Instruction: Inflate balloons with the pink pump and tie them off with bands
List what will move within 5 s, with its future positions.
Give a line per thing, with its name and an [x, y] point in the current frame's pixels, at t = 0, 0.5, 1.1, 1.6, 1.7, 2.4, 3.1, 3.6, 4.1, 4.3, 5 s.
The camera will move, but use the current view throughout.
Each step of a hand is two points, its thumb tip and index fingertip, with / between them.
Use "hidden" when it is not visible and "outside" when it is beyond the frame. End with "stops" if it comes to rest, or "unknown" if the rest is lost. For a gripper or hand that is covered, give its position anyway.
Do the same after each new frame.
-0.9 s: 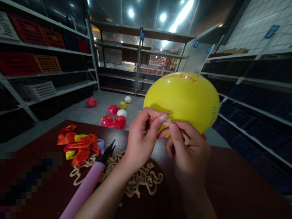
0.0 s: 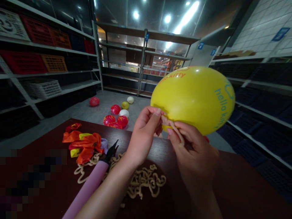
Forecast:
yellow Hello Kitty balloon: [193, 100] [192, 91] [206, 86] [208, 95] [207, 93] [206, 89] [186, 101] [176, 99] [172, 100] [157, 98] [131, 119]
beige band: [171, 125] [176, 128] [176, 128] [198, 147] [201, 149] [155, 125] [174, 126] [160, 119] [159, 118] hidden hidden
left hand: [162, 109]/[160, 116] [173, 114]/[170, 113] [167, 115]/[167, 115] [189, 129]/[197, 121] [192, 131]/[202, 127] [148, 103]/[150, 116] [170, 113]/[167, 116] [153, 105]/[152, 114] [150, 104]/[149, 112] [160, 102]/[155, 105] [137, 110]/[138, 107]
right hand: [171, 129]/[172, 124] [175, 130]/[175, 129] [171, 132]/[174, 122] [185, 133]/[184, 128] [186, 134]/[185, 130] [163, 133]/[162, 135] [177, 124]/[175, 125] [172, 125]/[168, 129] [172, 124]/[168, 128] [193, 121]/[186, 120] [180, 133]/[171, 133]

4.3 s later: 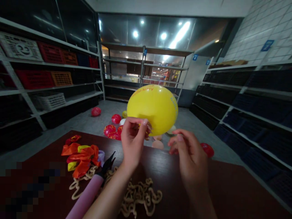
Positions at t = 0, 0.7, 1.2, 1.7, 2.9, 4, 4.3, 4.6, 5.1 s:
yellow Hello Kitty balloon: [153, 108] [130, 137] stops
pink balloon pump: [89, 192] [89, 192] [89, 192] [90, 199] [159, 148] [165, 146] [170, 147] [174, 148] [160, 148]
orange Hello Kitty balloon: hidden hidden hidden hidden [145, 156] [144, 164] [146, 168] [153, 175] [125, 134]
left hand: [147, 117]/[144, 120] [133, 122]/[134, 119] [75, 146]/[80, 142] [84, 167]/[80, 166] [142, 165]/[145, 155] [136, 172]/[145, 157] [139, 173]/[146, 159] [142, 186]/[150, 180] [120, 147]/[120, 142]
right hand: [177, 134]/[173, 132] [164, 147]/[158, 145] [80, 204]/[83, 191] [71, 214]/[82, 193] [147, 164]/[149, 159] [151, 165]/[157, 152] unknown

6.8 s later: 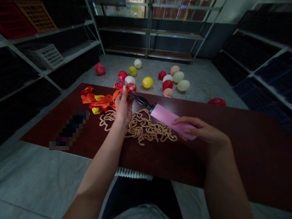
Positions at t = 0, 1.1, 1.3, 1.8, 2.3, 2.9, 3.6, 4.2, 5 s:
pink balloon pump: [169, 119] [154, 119] [154, 126] [159, 143] [161, 167] [162, 164] [156, 131] [177, 123] [172, 121]
orange Hello Kitty balloon: [116, 95] [120, 95] [121, 95] [133, 100] [121, 120] [128, 120] [93, 96] [81, 79] [126, 92]
left hand: [123, 86]/[127, 86] [123, 86]/[130, 91] [125, 85]/[134, 94] [145, 98]/[152, 95] [138, 110]/[142, 103] [145, 115]/[148, 111] [114, 87]/[117, 99] [110, 71]/[121, 93] [148, 91]/[152, 105]
right hand: [182, 131]/[173, 124] [166, 133]/[158, 110] [158, 136]/[150, 117] [155, 150]/[155, 128] [162, 175]/[155, 147] [158, 174]/[155, 146] [160, 138]/[164, 126] [175, 126]/[180, 118] [172, 126]/[177, 119]

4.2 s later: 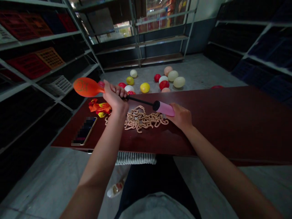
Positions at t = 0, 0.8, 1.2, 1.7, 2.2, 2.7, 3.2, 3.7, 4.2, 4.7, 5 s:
pink balloon pump: [162, 108] [160, 109] [155, 113] [162, 108] [166, 106] [157, 110] [151, 114] [163, 106] [164, 106] [154, 111] [151, 113]
orange Hello Kitty balloon: [87, 87] [118, 92] [85, 100] [78, 93] [122, 83] [101, 96] [56, 104] [87, 82] [118, 79] [92, 97] [66, 106]
left hand: [104, 80]/[113, 91] [135, 88]/[139, 98] [103, 91]/[111, 102] [92, 82]/[106, 97] [140, 83]/[148, 95] [120, 87]/[130, 102] [85, 90]/[94, 107] [95, 68]/[111, 88] [143, 80]/[148, 96] [109, 87]/[121, 102] [85, 89]/[98, 105]
right hand: [166, 113]/[169, 106] [164, 114]/[167, 108] [161, 118]/[164, 110] [164, 114]/[167, 106] [166, 112]/[169, 105] [162, 116]/[164, 109] [159, 118]/[162, 112] [163, 115]/[168, 108] [163, 114]/[168, 108] [159, 118]/[162, 111] [158, 119]/[161, 113]

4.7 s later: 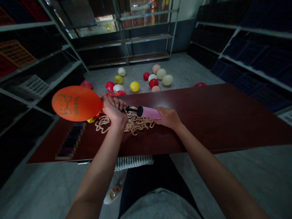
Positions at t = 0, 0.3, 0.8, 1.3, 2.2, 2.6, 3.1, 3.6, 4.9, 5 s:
pink balloon pump: [148, 113] [145, 115] [153, 108] [159, 107] [144, 118] [148, 111] [161, 106] [152, 111] [155, 107] [157, 106]
orange Hello Kitty balloon: [77, 103] [42, 116] [59, 89] [115, 72] [23, 116] outside [94, 79] [95, 101] [86, 82] [103, 89]
left hand: [97, 90]/[112, 106] [67, 94]/[86, 112] [67, 71]/[90, 98] [137, 77]/[144, 95] [70, 99]/[82, 117] [51, 73]/[84, 101] [130, 76]/[143, 96] [121, 91]/[131, 106] [117, 80]/[127, 94] [128, 83]/[136, 96]
right hand: [153, 118]/[155, 111] [151, 120]/[155, 113] [155, 116]/[157, 108] [156, 116]/[160, 110] [152, 120]/[152, 113] [154, 117]/[157, 109] [156, 112]/[161, 104] [155, 114]/[158, 107] [154, 113]/[157, 104] [155, 112]/[157, 103]

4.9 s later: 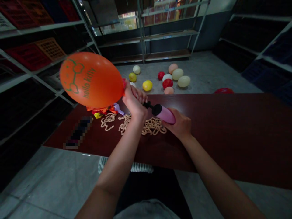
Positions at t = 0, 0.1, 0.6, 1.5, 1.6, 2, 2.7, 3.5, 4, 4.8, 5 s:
pink balloon pump: [163, 113] [165, 113] [153, 118] [150, 118] [155, 115] [164, 110] [152, 118] [151, 115] [167, 107] [150, 119] [146, 121]
orange Hello Kitty balloon: [92, 80] [109, 88] [102, 104] [28, 95] [36, 83] [105, 69] [75, 100] [42, 80] [125, 45] [52, 97] [37, 114]
left hand: [125, 80]/[134, 97] [136, 84]/[143, 100] [126, 99]/[130, 110] [75, 85]/[87, 101] [78, 75]/[92, 93] [138, 76]/[144, 94] [111, 93]/[116, 106] [72, 70]/[87, 90] [151, 62]/[155, 83] [96, 92]/[102, 106] [81, 98]/[87, 112]
right hand: [162, 119]/[166, 109] [163, 118]/[167, 109] [158, 123]/[159, 113] [155, 124]/[157, 112] [158, 121]/[160, 111] [161, 117]/[166, 107] [153, 124]/[157, 112] [155, 123]/[159, 111] [162, 115]/[167, 107] [156, 123]/[157, 113] [154, 124]/[156, 115]

